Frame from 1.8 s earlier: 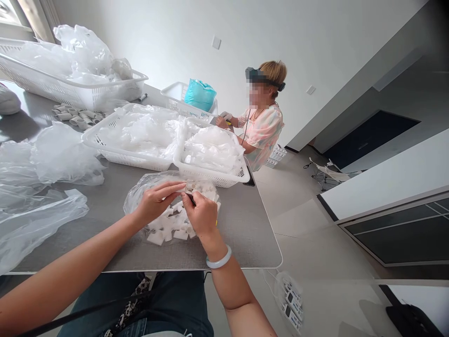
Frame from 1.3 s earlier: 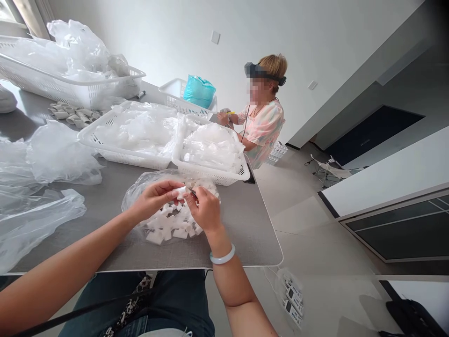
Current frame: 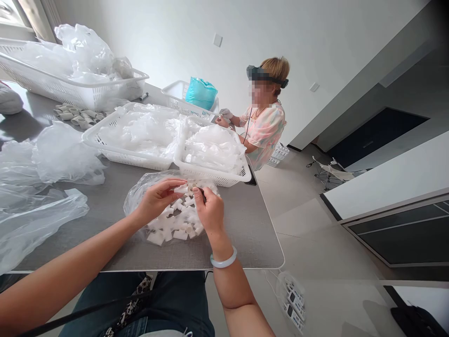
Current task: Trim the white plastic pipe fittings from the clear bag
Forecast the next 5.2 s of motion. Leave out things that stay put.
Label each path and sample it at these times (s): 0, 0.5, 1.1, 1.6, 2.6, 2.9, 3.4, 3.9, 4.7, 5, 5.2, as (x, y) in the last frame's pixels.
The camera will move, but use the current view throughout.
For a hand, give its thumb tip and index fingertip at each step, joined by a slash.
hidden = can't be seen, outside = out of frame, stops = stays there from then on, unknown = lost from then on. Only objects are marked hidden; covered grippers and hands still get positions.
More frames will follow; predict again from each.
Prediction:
yellow-handled utility knife: (202, 195) (195, 199) stops
left hand: (183, 194)/(186, 186) (181, 194)/(186, 187) (182, 190)/(188, 196) (181, 187)/(188, 195) (177, 189)/(188, 193) (179, 191)/(183, 198) (180, 192)/(184, 195) (180, 194)/(186, 190) (183, 195)/(186, 195) stops
right hand: (192, 188)/(195, 204) (182, 194)/(190, 208) (183, 196)/(193, 204) (181, 198)/(192, 208) (183, 200)/(189, 205) (185, 197)/(190, 208) (184, 199)/(190, 205) (185, 197)/(191, 204) (182, 200)/(195, 207) stops

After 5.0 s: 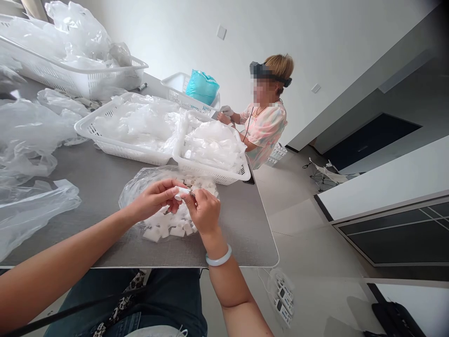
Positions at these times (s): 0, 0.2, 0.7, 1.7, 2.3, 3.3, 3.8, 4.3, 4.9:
left hand: (182, 190)/(185, 192) (182, 191)/(184, 192) (181, 187)/(182, 193) (180, 181)/(182, 188) (182, 186)/(177, 196) (182, 183)/(180, 196) (179, 188)/(186, 190) stops

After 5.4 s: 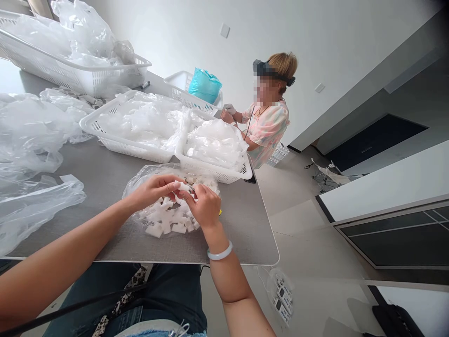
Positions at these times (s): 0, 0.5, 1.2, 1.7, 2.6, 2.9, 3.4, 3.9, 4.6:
left hand: (182, 187)/(187, 188) (187, 184)/(179, 198) (184, 177)/(175, 204) (182, 176)/(188, 190) (182, 186)/(189, 183) (182, 184)/(186, 183) (183, 185)/(186, 183) (183, 187)/(186, 185) (183, 185)/(189, 180)

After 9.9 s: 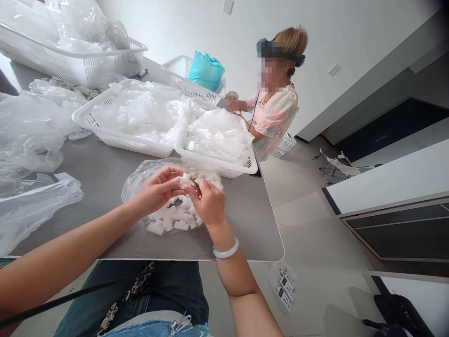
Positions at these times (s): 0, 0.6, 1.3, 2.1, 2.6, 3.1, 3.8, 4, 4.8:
yellow-handled utility knife: (196, 187) (195, 182) (192, 189) (191, 189) (193, 191) (194, 192) (191, 192) stops
right hand: (185, 186)/(195, 193) (189, 185)/(190, 185) (178, 190)/(189, 195) (178, 190)/(189, 195) (179, 188)/(189, 194) (178, 192)/(193, 198) (174, 193)/(188, 200) stops

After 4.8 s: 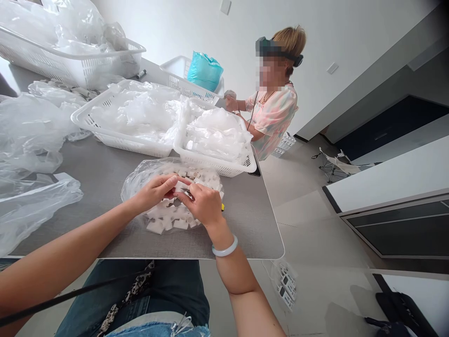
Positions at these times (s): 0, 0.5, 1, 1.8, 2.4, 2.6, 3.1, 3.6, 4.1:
left hand: (183, 178)/(191, 190) (182, 181)/(193, 179) (184, 183)/(187, 178) (183, 184)/(188, 177) (185, 183)/(189, 178) (186, 183)/(189, 178) (187, 188)/(191, 182) (185, 187)/(189, 182) (187, 189)/(195, 184)
right hand: (174, 193)/(188, 197) (182, 186)/(193, 195) (186, 186)/(193, 194) (183, 189)/(195, 194) stops

